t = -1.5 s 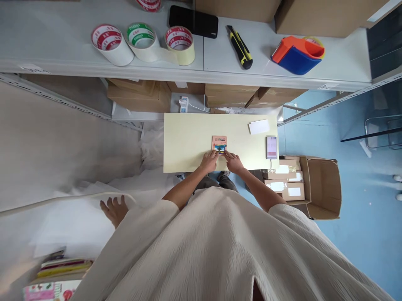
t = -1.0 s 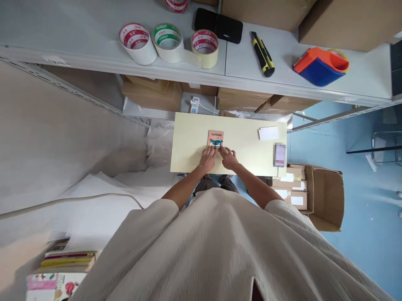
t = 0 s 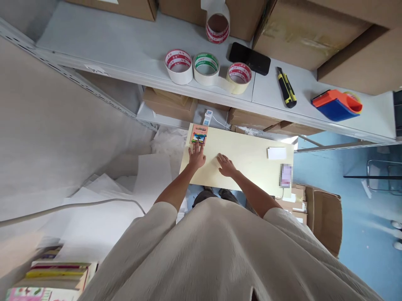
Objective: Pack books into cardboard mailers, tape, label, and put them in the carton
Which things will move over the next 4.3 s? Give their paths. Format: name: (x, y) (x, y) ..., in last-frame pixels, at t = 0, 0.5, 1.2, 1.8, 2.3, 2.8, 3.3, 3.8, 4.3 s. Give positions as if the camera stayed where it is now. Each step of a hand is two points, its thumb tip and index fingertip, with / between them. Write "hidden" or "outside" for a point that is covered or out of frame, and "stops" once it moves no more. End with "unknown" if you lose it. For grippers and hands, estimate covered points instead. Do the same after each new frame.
orange and blue tape dispenser: (337, 105) (337, 105) (331, 105) (293, 155) (269, 171) (273, 169) (272, 175) stops
left hand: (204, 157)/(202, 145) (223, 156)/(223, 143) (251, 158)/(249, 146) (260, 166)/(258, 158) (252, 173)/(249, 166) (243, 175)/(240, 168) (201, 195)/(196, 186) (162, 228)/(154, 221) (157, 236)/(149, 230)
right hand: (220, 169)/(215, 158) (241, 163)/(239, 153) (331, 114)/(339, 101) (291, 166)/(291, 161) (266, 179)/(267, 176) (267, 171)/(267, 170) (223, 180)/(221, 179) (179, 207)/(176, 206) (165, 210)/(162, 203)

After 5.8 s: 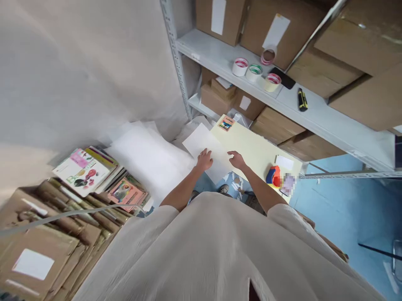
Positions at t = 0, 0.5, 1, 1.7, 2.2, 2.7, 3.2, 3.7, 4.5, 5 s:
small pink illustrated book: (226, 124) (226, 124) (226, 124) (226, 124) (225, 122) (237, 122) (240, 150) (239, 152) (240, 149) (243, 148)
white foam wrapping sheet: (209, 152) (233, 156) (238, 152) (236, 153) (235, 153) (237, 153) (241, 157) (241, 156) (243, 150) (242, 149)
left hand: (211, 159)/(211, 152) (227, 162)/(227, 156) (230, 162)/(231, 154) (223, 131)/(223, 127) (219, 126)/(218, 123) (226, 126)/(227, 125) (231, 154)/(232, 153) (231, 155)/(230, 155) (227, 156)/(233, 153) (232, 154)/(236, 154)
right hand: (232, 160)/(226, 153) (250, 162)/(244, 156) (253, 159)/(249, 154) (242, 162)/(241, 157) (239, 164)/(242, 157) (239, 165)/(240, 158) (248, 167)/(253, 166) (249, 167)/(252, 167) (237, 157)/(239, 153) (235, 157)/(235, 153)

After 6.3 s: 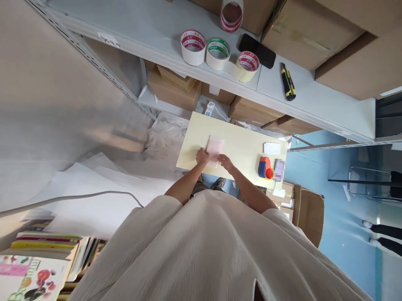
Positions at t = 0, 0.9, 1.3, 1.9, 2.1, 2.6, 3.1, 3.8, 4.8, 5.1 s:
small pink illustrated book: (214, 148) (213, 148) (205, 136) (201, 128) stops
white foam wrapping sheet: (214, 150) (213, 149) (205, 138) (201, 130) stops
left hand: (207, 153)/(206, 151) (205, 154)/(205, 148) (198, 144)/(197, 138) (194, 138)/(192, 130) (192, 140)/(188, 130) (211, 157)/(209, 148) (215, 183)/(212, 173) (159, 247)/(150, 238) outside outside
right hand: (217, 157)/(217, 156) (216, 157)/(217, 152) (209, 146)/(210, 142) (204, 138)/(206, 134) (209, 142)/(210, 140) (226, 158)/(226, 157) (234, 181)/(232, 178) (171, 237)/(171, 229) outside outside

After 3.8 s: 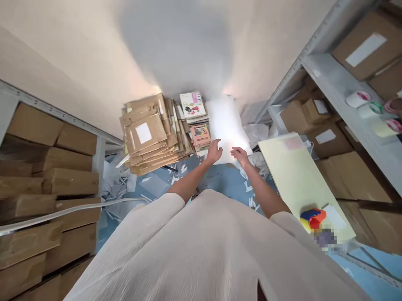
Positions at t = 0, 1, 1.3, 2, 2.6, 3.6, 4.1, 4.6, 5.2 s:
cardboard mailer with white label: (145, 132) (141, 129) (139, 130) (158, 108) (266, 138) (313, 164) (305, 164) (300, 166) (302, 168)
left hand: (219, 148)/(221, 140) (141, 151)/(134, 146) (139, 150)/(132, 143) (155, 133)/(146, 124) (238, 142)/(244, 131) (295, 150)/(306, 147) (287, 155)/(292, 155) (280, 162)/(282, 162) (285, 159)/(285, 152)
right hand: (231, 150)/(232, 149) (163, 138)/(168, 132) (161, 137)/(163, 135) (179, 126)/(184, 124) (264, 161)/(267, 161) (289, 175)/(289, 181) (300, 179)/(300, 181) (308, 181)/(310, 181) (309, 187)/(313, 187)

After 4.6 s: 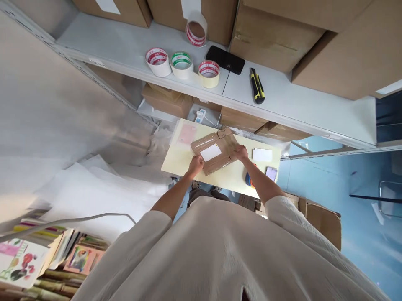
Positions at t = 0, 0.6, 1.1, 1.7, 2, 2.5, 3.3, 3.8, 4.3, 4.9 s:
cardboard mailer with white label: (215, 150) (217, 151) (221, 141) (227, 149) (228, 152) (226, 153) (230, 150) (224, 159) (220, 157) (220, 157)
left hand: (202, 162)/(203, 159) (201, 156)/(196, 149) (200, 141)/(198, 138) (210, 155)/(212, 140) (214, 154)/(215, 145) (213, 148)/(212, 133) (219, 147)/(221, 136) (214, 154)/(215, 144) (218, 160)/(221, 151) (218, 159)/(220, 150)
right hand: (234, 151)/(235, 148) (238, 154)/(240, 149) (240, 153)/(245, 152) (241, 152)/(247, 150) (242, 152)/(243, 155) (236, 156)/(242, 148) (241, 155)/(243, 146) (233, 160)/(236, 153) (234, 160)/(236, 154) (245, 177)/(247, 178)

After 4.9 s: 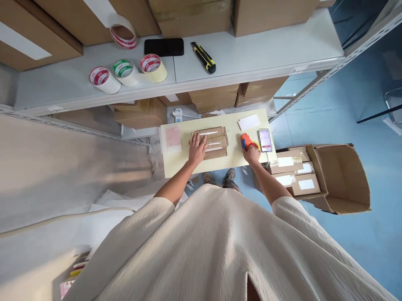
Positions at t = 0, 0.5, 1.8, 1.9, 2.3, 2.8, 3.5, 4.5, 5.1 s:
orange and blue tape dispenser: (248, 143) (248, 132) (216, 134) (214, 134) (205, 137) (205, 137) (209, 137) stops
left hand: (208, 144)/(207, 136) (209, 145)/(210, 139) (203, 134)/(196, 128) (199, 135)/(191, 129) (190, 140)/(182, 137) (188, 144)/(181, 143) (198, 143)/(194, 144) (207, 150)/(203, 136) (208, 150)/(202, 135)
right hand: (242, 149)/(245, 149) (251, 132)/(252, 135) (221, 143)/(223, 133) (221, 143)/(221, 133) (213, 144)/(212, 136) (212, 144)/(211, 135) (220, 143)/(216, 136) (220, 144)/(215, 135) (223, 145)/(219, 135)

